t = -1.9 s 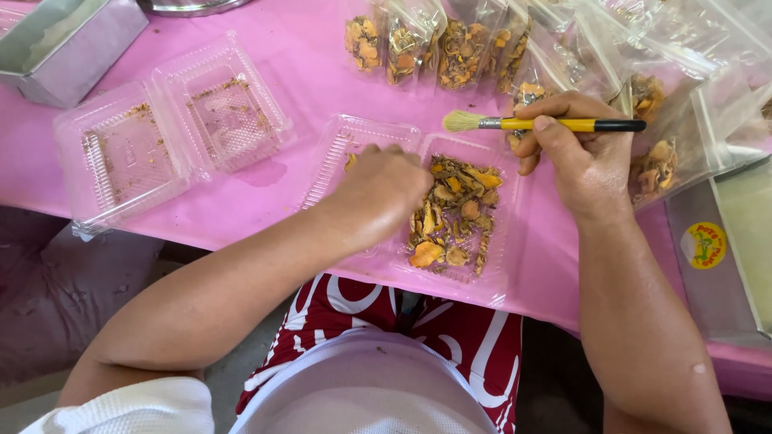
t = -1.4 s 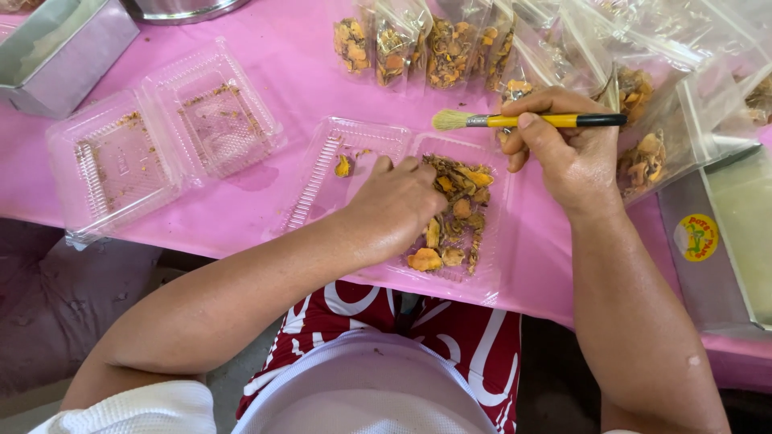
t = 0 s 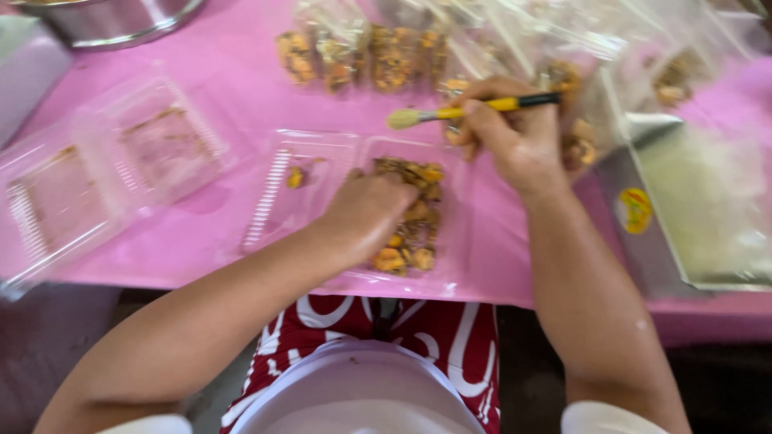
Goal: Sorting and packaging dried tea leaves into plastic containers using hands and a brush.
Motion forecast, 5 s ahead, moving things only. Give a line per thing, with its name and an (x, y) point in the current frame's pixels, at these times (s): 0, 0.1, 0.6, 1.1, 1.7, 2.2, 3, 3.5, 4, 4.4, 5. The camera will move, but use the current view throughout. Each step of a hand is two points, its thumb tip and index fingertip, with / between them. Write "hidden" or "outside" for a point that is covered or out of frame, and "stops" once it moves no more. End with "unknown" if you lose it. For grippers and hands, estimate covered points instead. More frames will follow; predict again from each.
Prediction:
yellow-handled paintbrush: (475, 110) (435, 104) (291, 133) (297, 128) (474, 97) (485, 102) (496, 136) (511, 110) (504, 133) (508, 122) (522, 110)
pale yellow dried slice: hidden hidden hidden hidden hidden hidden (401, 135) (410, 153) (383, 132) (349, 146) (306, 164)
left hand: (404, 218)/(403, 221) (356, 209)/(369, 216) (247, 194)/(236, 170) (233, 169)/(221, 144) (305, 157)/(316, 141) (381, 182)/(384, 187) (402, 153)/(401, 150) (392, 140)/(404, 141) (363, 121)/(375, 122) (330, 175)/(310, 167) (425, 175)/(425, 185)
right hand: (466, 103)/(457, 107) (424, 98)/(416, 101) (295, 116)/(278, 129) (295, 117)/(294, 117) (469, 93)/(452, 83) (476, 100)/(463, 90) (490, 132)/(476, 133) (519, 96)/(508, 106) (499, 118)/(493, 139) (498, 112)/(486, 120) (513, 95)/(500, 102)

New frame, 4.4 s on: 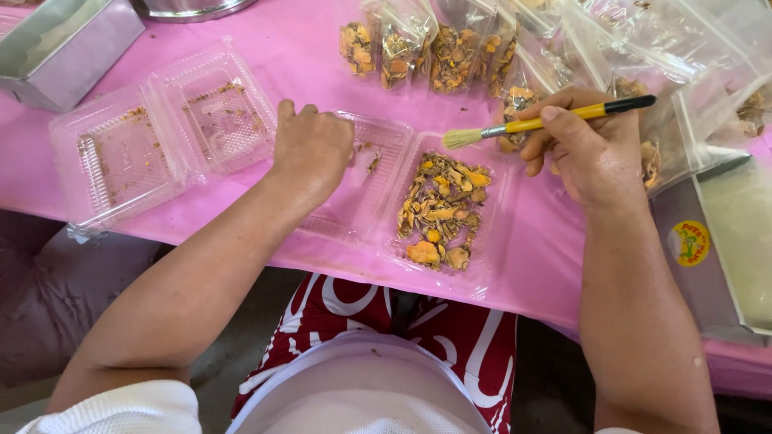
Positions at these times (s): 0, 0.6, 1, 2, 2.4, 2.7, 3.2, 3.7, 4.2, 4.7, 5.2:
yellow-handled paintbrush: (549, 121) (564, 108) (555, 130) (519, 136) (542, 123) (547, 119) (557, 122) (522, 139) (549, 121) (543, 119) (542, 122)
pale yellow dried slice: (379, 140) (330, 156) stops
thin orange dried slice: hidden hidden (433, 150) (428, 142) (364, 138) (358, 138) (349, 139) stops
left hand: (354, 170)/(335, 161) (451, 173)/(451, 182) (438, 156)/(436, 156) (419, 124)/(420, 135) (338, 139)/(341, 149) (409, 174)/(408, 179) (411, 157)/(424, 175) (418, 152)/(425, 148) (368, 140)/(368, 141) (412, 221)/(418, 236) (416, 204)/(428, 209)
right hand: (539, 110)/(524, 118) (556, 92)/(540, 100) (552, 121)/(536, 128) (522, 124)/(505, 139) (539, 114)/(525, 123) (541, 109)/(528, 113) (550, 116)/(533, 117) (510, 138)/(502, 132) (549, 112)/(526, 109) (538, 113)/(521, 116) (535, 114)/(520, 109)

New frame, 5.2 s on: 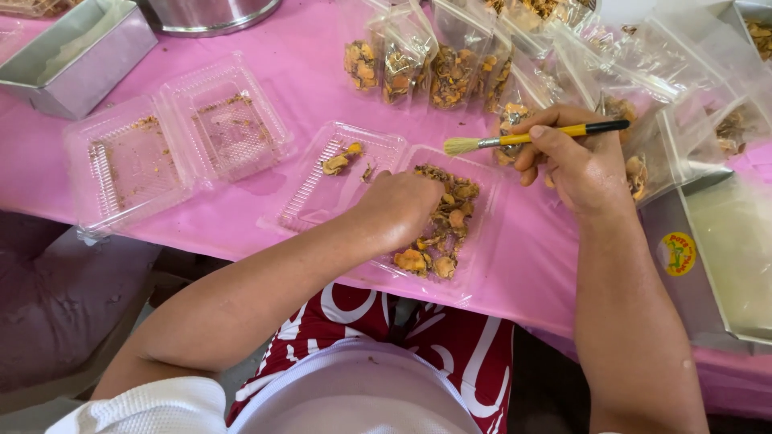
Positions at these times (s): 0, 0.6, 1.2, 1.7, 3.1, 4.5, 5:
yellow-handled paintbrush: (537, 136) (512, 178) (520, 163) (540, 138) (525, 137) (537, 140) (528, 151)
large orange dried slice: (410, 260) (410, 260) (410, 260) (410, 260) (410, 260) (415, 244) (416, 171)
narrow dried sliver: hidden (424, 196) (434, 184) (400, 155) hidden hidden hidden
pale orange dried slice: hidden hidden hidden hidden (423, 157) (347, 167) hidden
left hand: (416, 213)/(428, 218) (420, 203)/(426, 197) (415, 188)/(432, 184) (384, 154)/(396, 158) (416, 159)/(421, 152) (409, 227)/(399, 249) (415, 174)/(416, 169)
right hand: (530, 130)/(516, 125) (501, 181)/(490, 173) (519, 151)/(501, 153) (543, 128)/(523, 127) (521, 130)/(510, 131) (531, 135)/(514, 135) (515, 149)/(504, 147)

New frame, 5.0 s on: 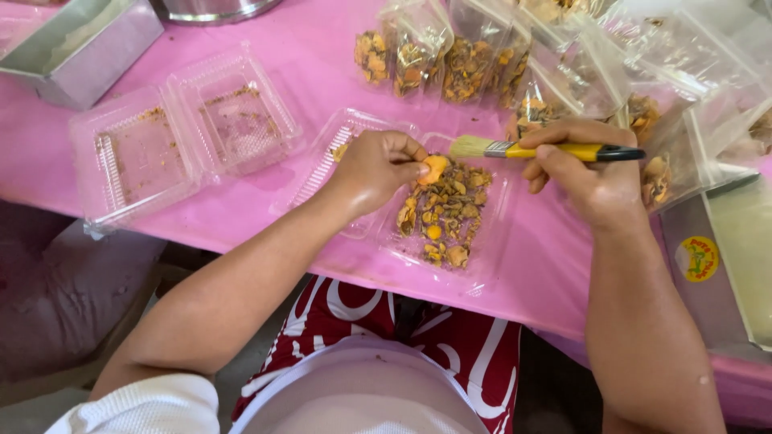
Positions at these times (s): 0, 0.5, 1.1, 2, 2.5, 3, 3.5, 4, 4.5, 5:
yellow-handled paintbrush: (548, 149) (518, 176) (553, 143) (556, 147) (540, 166) (551, 138) (555, 136) (563, 132) (571, 129) (570, 127)
clear clamshell container with dried slices: (393, 199) (393, 199) (393, 199) (393, 199) (393, 199) (393, 199) (393, 199) (424, 212) (413, 211) (413, 211)
large orange dried slice: (432, 169) (435, 149) (371, 151) (384, 173) stops
curled tan dried slice: hidden hidden hidden hidden (433, 191) (438, 153) hidden hidden hidden hidden
left hand: (428, 171)/(429, 166) (434, 154)/(438, 144) (373, 163)/(366, 158) (455, 201)/(448, 218) (430, 191)/(437, 186) (432, 158)/(435, 152) (347, 159)/(353, 168) (441, 226)/(435, 234) (458, 214)/(454, 214) (448, 203)/(451, 208)
right hand: (534, 147)/(522, 145) (514, 172)/(497, 178) (552, 141)/(532, 136) (558, 141)/(543, 142) (539, 159)/(519, 158) (572, 118)/(557, 135) (566, 115)/(543, 132) (570, 111)/(548, 127) (578, 106)/(555, 121) (573, 106)/(554, 121)

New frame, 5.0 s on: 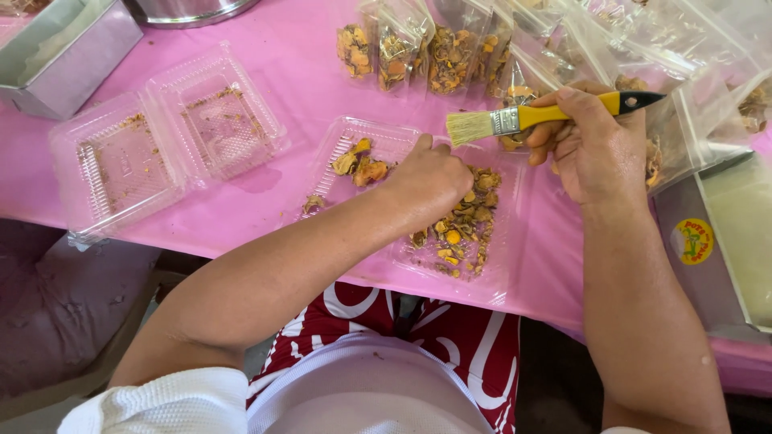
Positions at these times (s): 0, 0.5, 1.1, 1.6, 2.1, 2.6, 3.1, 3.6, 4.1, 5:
yellow-handled paintbrush: (555, 113) (553, 126) (541, 122) (551, 127) (558, 118) (549, 120) (558, 116) (549, 137) (523, 156) (539, 143)
small brown dried slice: hidden (434, 169) (435, 149) hidden hidden hidden hidden hidden hidden hidden
long brown dried slice: hidden hidden hidden hidden hidden hidden hidden (432, 161) (427, 168) (436, 143)
left hand: (438, 196)/(442, 201) (433, 170)/(435, 168) (432, 157)/(436, 147) (366, 142)/(356, 159) (467, 215)/(441, 222) (426, 204)/(440, 218) (444, 174)/(458, 174) (422, 168)/(435, 164) (428, 168)/(439, 161) (430, 153)/(437, 142)
right hand: (557, 91)/(539, 107) (556, 106)/(536, 120) (544, 100)/(532, 125) (546, 105)/(531, 124) (555, 97)/(540, 111) (547, 100)/(531, 115) (556, 96)/(537, 108) (549, 117)/(530, 127) (516, 144)/(501, 157) (540, 127)/(522, 138)

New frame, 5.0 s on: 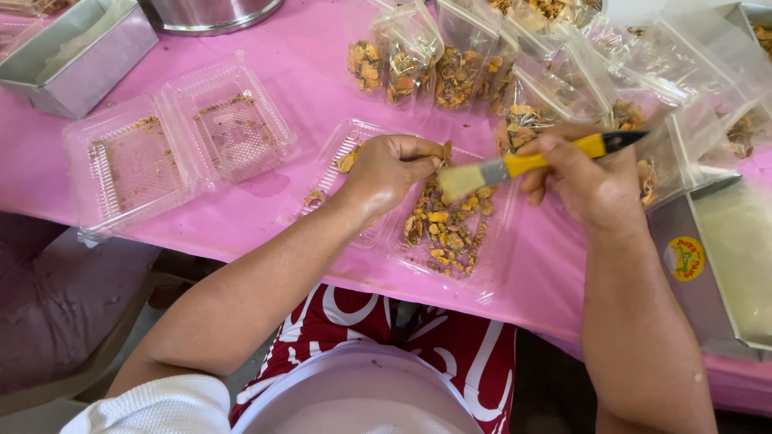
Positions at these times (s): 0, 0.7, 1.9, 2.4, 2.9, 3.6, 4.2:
yellow-handled paintbrush: (543, 158) (556, 144) (562, 139) (544, 153) (539, 156) (545, 149) (534, 155)
long brown dried slice: (445, 154) (444, 156) (337, 163) hidden hidden hidden hidden
left hand: (438, 164)/(445, 154) (434, 169)/(444, 158) (411, 204)/(428, 216) (445, 168)/(447, 169) (437, 165)/(436, 162) (418, 233)/(419, 239) (429, 165)/(436, 157)
right hand: (544, 143)/(527, 153) (558, 123)/(542, 138) (559, 116)/(539, 127) (537, 137)/(523, 143) (536, 141)/(521, 148) (538, 131)/(524, 136) (525, 152)/(522, 148)

